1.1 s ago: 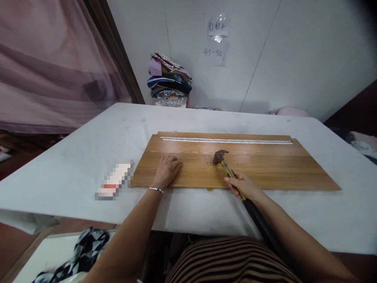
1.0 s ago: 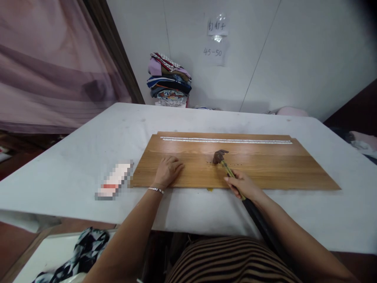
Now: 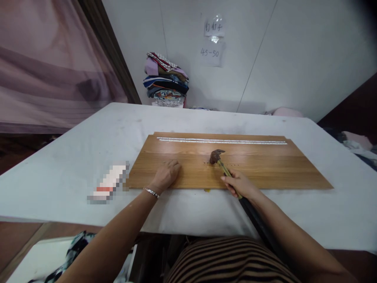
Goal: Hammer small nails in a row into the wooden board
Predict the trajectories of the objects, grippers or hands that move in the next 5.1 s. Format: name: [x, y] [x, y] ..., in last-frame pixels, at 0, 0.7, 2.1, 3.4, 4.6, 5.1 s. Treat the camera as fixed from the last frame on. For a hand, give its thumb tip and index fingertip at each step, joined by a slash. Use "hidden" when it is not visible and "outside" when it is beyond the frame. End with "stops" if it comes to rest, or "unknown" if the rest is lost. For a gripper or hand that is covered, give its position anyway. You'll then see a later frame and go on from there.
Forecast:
claw hammer with black grip: [227, 173] [227, 173] [227, 172] [227, 172] [233, 171] [239, 174]
small metal nail: hidden hidden hidden [194, 160] [197, 163] [216, 158]
left hand: [178, 169]/[180, 171] [176, 165]/[178, 164] [192, 170]/[195, 167] [193, 163]/[196, 160] [195, 163]/[198, 163] [213, 159]/[214, 157]
right hand: [221, 178]/[227, 179] [221, 178]/[227, 179] [221, 178]/[227, 180] [221, 177]/[227, 179] [227, 176]/[232, 179] [233, 177]/[238, 180]

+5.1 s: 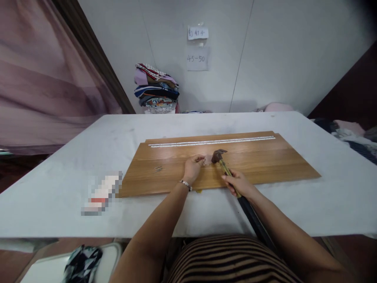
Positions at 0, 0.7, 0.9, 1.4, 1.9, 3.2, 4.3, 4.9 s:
left hand: [204, 160]/[206, 158] [205, 163]/[206, 157] [204, 164]/[206, 158] [204, 164]/[204, 154] [206, 164]/[204, 152] [184, 161]/[183, 157] stops
right hand: [222, 176]/[227, 178] [223, 176]/[229, 178] [223, 176]/[229, 178] [220, 178]/[225, 179] [219, 178]/[225, 179] [214, 177]/[220, 178] stops

